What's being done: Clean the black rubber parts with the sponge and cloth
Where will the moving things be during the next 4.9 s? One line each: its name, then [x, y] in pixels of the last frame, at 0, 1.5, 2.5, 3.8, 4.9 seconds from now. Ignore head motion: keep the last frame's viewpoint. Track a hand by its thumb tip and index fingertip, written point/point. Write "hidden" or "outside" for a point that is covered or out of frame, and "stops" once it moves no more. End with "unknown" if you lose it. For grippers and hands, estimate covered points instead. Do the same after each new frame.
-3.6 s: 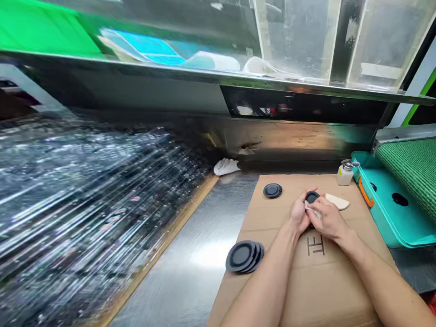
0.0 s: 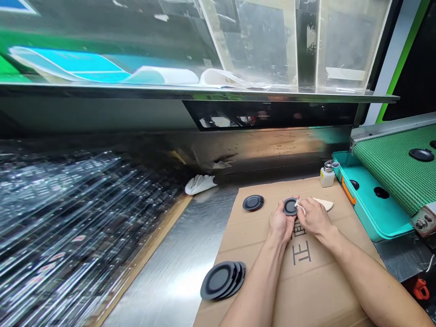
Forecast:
white cloth: [298, 204] [321, 228] stops
cream half-round sponge: [325, 204] [314, 204] [292, 209] [314, 204] [310, 204]
round black rubber part: [291, 207] [288, 203] [287, 205] [298, 203] [247, 206]
left hand: [282, 200]/[291, 197] [277, 196]/[285, 192] [281, 198]/[290, 196] [308, 207]/[289, 188] [254, 190]/[250, 197]
right hand: [299, 208]/[298, 207] [316, 209]/[313, 198] [298, 214]/[289, 205] [313, 206]/[310, 200] [310, 209]/[309, 206]

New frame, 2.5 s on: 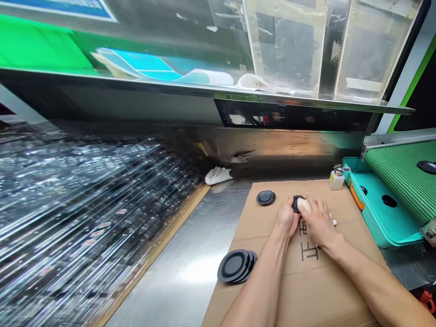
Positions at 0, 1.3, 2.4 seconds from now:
cream half-round sponge: [305, 207] [324, 205] [325, 204]
round black rubber part: [298, 203] [312, 201] [262, 200]
left hand: [293, 196]/[301, 195] [321, 206]/[304, 187] [270, 186]/[265, 192]
right hand: [309, 213]/[300, 203] [323, 207]/[319, 201] [319, 210]/[317, 206]

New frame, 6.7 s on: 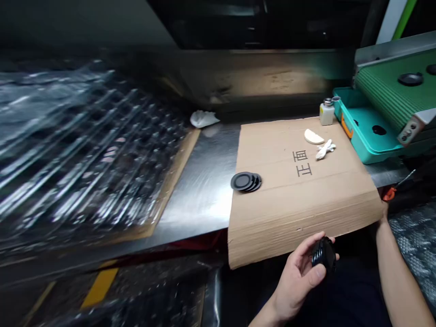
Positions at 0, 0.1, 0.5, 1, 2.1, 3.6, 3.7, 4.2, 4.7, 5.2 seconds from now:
small stack of black rubber parts: [323, 257] [312, 253] [322, 256] [316, 256] [310, 255] [313, 258] [311, 259] [307, 258] [291, 251] [235, 181]
few round black rubber parts: hidden hidden hidden hidden [330, 236] [328, 243] [336, 233] [337, 229] [353, 201] [332, 180]
left hand: [323, 269]/[323, 235] [307, 252]/[315, 231] [311, 242]/[331, 236] [302, 246]/[323, 239] [298, 239]/[321, 236] [300, 248]/[322, 237] [296, 248]/[322, 237] [292, 244]/[317, 236] [306, 271]/[301, 227] [247, 185]/[243, 171]
right hand: [380, 188]/[376, 184] [376, 200]/[374, 201] [337, 270]/[336, 235] [315, 274]/[313, 231] [333, 259]/[333, 229] [326, 265]/[332, 241] [342, 249]/[341, 230] [343, 238]/[341, 223] [350, 214]/[361, 201] [324, 187]/[334, 179]

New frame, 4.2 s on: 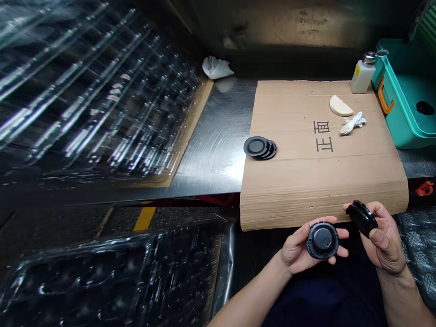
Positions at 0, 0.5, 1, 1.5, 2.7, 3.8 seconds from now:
small stack of black rubber parts: [322, 241] [310, 233] [252, 144] [294, 202] [304, 217] [306, 226]
few round black rubber parts: [362, 219] [387, 191] [360, 163] [351, 188] hidden hidden
left hand: [308, 223]/[336, 220] [327, 259]/[322, 209] [264, 151]/[261, 134] [280, 180]/[311, 188] [289, 198]/[318, 211] [287, 218]/[321, 208]
right hand: [370, 231]/[366, 213] [381, 206]/[398, 193] [350, 168]/[361, 162] [347, 206]/[358, 188] [299, 243]/[306, 222] [308, 253]/[300, 206]

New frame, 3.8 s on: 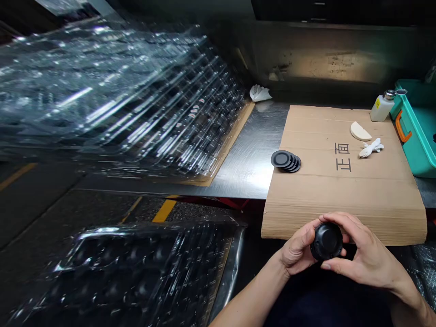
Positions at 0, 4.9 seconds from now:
right hand: [326, 269]/[322, 221] [312, 122]/[301, 131]

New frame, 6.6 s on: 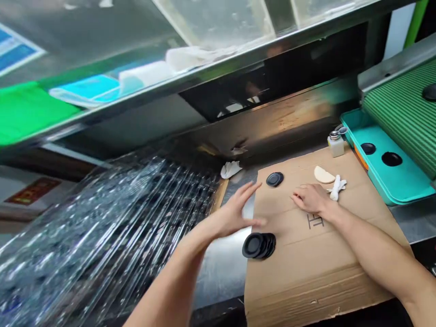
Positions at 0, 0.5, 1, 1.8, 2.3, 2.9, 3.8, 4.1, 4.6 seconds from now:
stack of black rubber parts: [259, 245] [297, 293] outside hidden hidden [344, 318] outside outside outside
orange air blow gun: outside outside outside outside outside outside [431, 251] [431, 251] hidden
right hand: [292, 196]/[297, 200] outside outside outside outside outside [390, 293]/[393, 292] outside outside

